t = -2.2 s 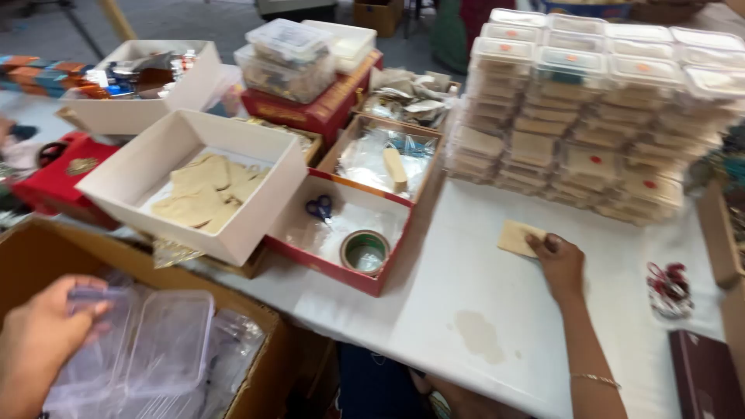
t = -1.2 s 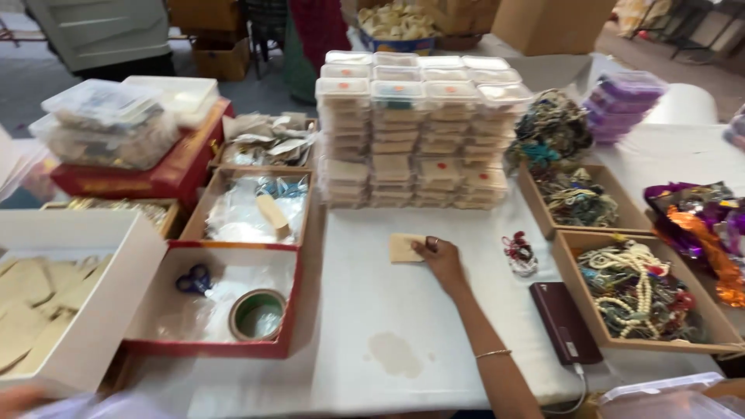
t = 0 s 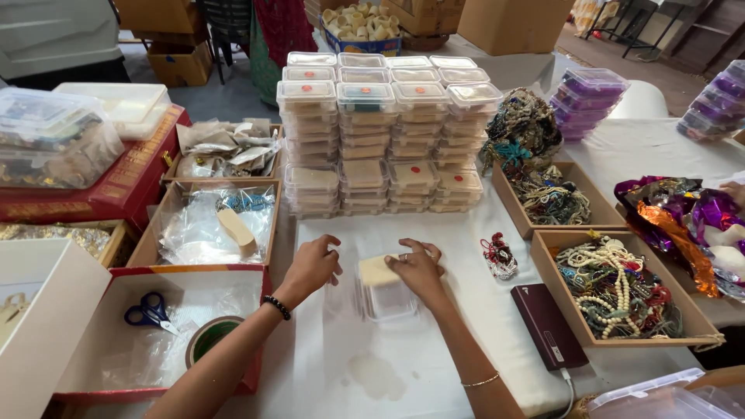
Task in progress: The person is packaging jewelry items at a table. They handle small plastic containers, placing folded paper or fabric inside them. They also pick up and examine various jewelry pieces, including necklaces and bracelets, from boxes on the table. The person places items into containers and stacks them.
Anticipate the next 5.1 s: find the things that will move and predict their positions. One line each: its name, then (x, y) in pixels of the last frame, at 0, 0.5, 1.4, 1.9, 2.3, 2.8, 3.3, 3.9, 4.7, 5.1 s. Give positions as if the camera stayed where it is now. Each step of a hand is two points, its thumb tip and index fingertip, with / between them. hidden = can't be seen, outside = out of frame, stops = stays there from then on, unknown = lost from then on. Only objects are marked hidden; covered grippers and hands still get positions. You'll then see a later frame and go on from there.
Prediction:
clear hinged plastic container: (382, 293) (367, 294) (319, 250) (310, 249) stops
flat folded beige fabric pad: (378, 270) (379, 273) (315, 248) stops
green bead necklace: hidden hidden hidden hidden hidden hidden (631, 235) (506, 171) (410, 238) (404, 248)
left hand: (331, 252)/(339, 245) (330, 253)/(337, 245) (276, 220)/(261, 215) (273, 206)/(274, 193) (415, 280)/(406, 285) (401, 276)/(399, 276) (402, 276)/(401, 275) (398, 264)/(402, 260) (362, 255)/(368, 239) (346, 281)/(361, 276)
right hand: (385, 265)/(397, 269) (382, 265)/(396, 257) (410, 242)/(412, 239) (412, 248)/(412, 246) (458, 221)/(460, 221) (594, 271)/(593, 268) (649, 233)/(644, 221) (537, 128)/(541, 117) (455, 247)/(446, 240) (445, 273)/(440, 265)

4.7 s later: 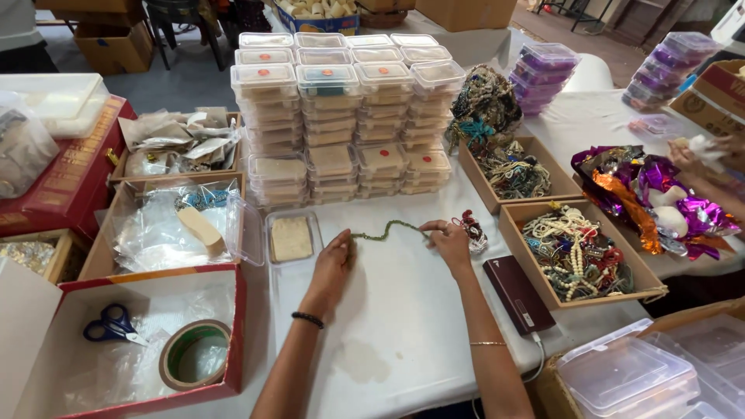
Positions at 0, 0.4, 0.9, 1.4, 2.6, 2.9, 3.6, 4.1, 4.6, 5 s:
green bead necklace: (389, 226) (383, 237) (380, 244) (380, 257) (367, 264) (340, 277) (335, 275) (378, 265) (408, 258) (423, 250)
left hand: (341, 247)/(345, 230) (326, 275)/(341, 269) (332, 297)/(357, 288) (380, 266)/(380, 264) (352, 252)/(367, 248) (333, 248)/(365, 243) (326, 248)/(343, 232) (366, 252)/(377, 245) (80, 268)/(85, 265) outside
right hand: (434, 233)/(424, 227) (425, 260)/(420, 252) (413, 257)/(412, 252) (392, 259)/(387, 254) (366, 248)/(362, 241) (348, 234)/(343, 225) (339, 269)/(329, 259) (371, 252)/(358, 244) (413, 242)/(400, 232) (424, 233)/(411, 226)

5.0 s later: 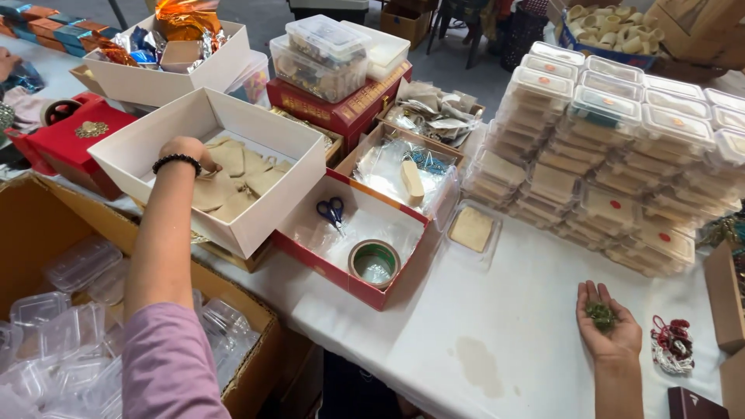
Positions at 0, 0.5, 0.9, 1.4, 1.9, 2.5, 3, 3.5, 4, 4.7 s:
green bead necklace: (601, 315) (582, 317) (597, 315) (581, 312) (587, 316) (593, 315) (574, 314) hidden hidden hidden
beige drawstring pouch: (209, 166) (383, 222) (578, 285) (550, 268) (555, 292) (559, 327) (553, 320) (561, 311) (545, 299) (530, 306)
right hand: (613, 300)/(601, 284) (589, 296)/(575, 295) (574, 299)/(571, 296) (554, 301)/(560, 296) (558, 304)/(564, 295) (617, 298)/(615, 288) (589, 301)/(586, 282) (568, 314)/(578, 301) (563, 312)/(568, 302) (551, 318)/(550, 308)

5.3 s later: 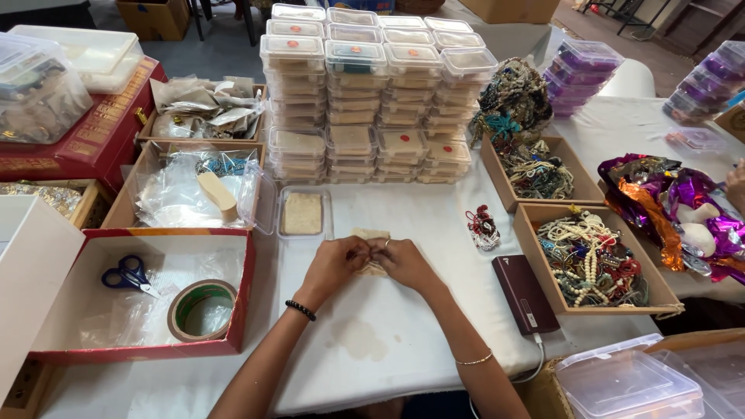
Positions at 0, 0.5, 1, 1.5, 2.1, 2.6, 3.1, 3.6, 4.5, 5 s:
left hand: (367, 258)/(367, 250) (360, 254)/(360, 231) (344, 255)/(362, 244) (350, 255)/(356, 252) (341, 271)/(353, 266) (353, 276)/(355, 265) (356, 266)/(354, 264) (356, 257)/(356, 257) (353, 253)/(356, 254) (371, 272)/(377, 247)
right hand: (376, 258)/(368, 243) (375, 259)/(372, 253) (385, 257)/(378, 254) (378, 259)/(375, 253) (380, 270)/(378, 266) (373, 264)/(370, 256) (369, 265)/(366, 256) (370, 258)/(366, 250) (377, 249)/(377, 250) (381, 246)/(385, 235)

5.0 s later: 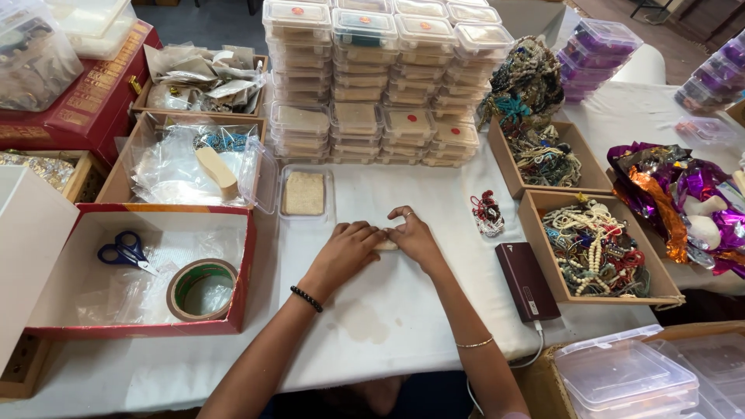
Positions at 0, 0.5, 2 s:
beige drawstring pouch: (385, 242) (373, 230) hidden
left hand: (377, 257)/(384, 233) (366, 234)/(365, 213) (312, 201)/(301, 171)
right hand: (386, 231)/(391, 220) (379, 231)/(378, 221) (325, 204)/(330, 174)

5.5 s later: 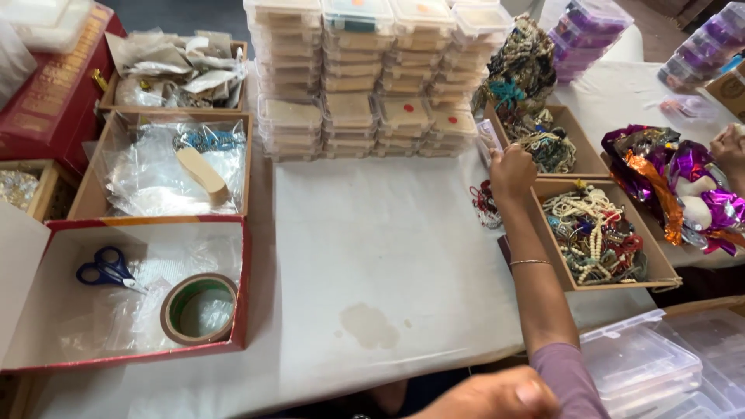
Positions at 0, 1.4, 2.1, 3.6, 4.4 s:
clear hinged plastic container: (490, 142) (495, 141) (361, 253) (340, 243) (343, 251)
beige drawstring pouch: hidden hidden (341, 251) (326, 245) (320, 254)
short stack of filled containers with red sticker: (451, 132) (451, 132) (451, 132) (453, 145) (385, 211)
right hand: (492, 149)/(506, 154) (484, 163)/(507, 148) (406, 253)/(401, 218) (459, 168)/(477, 152) (411, 250)/(435, 199)

